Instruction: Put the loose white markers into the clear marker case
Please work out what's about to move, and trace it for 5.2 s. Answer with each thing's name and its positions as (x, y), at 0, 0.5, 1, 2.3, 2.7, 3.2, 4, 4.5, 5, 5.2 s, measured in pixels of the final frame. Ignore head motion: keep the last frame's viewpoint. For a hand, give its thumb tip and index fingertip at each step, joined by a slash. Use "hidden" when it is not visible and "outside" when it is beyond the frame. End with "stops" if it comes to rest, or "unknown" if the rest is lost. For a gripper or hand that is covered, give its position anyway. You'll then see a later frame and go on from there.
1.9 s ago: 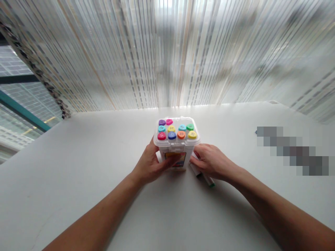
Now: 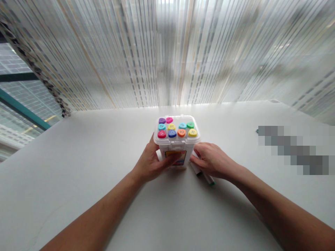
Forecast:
left hand: (180, 153)/(177, 136) (181, 153)/(179, 143) (180, 153)/(177, 137) (181, 153)/(178, 141) stops

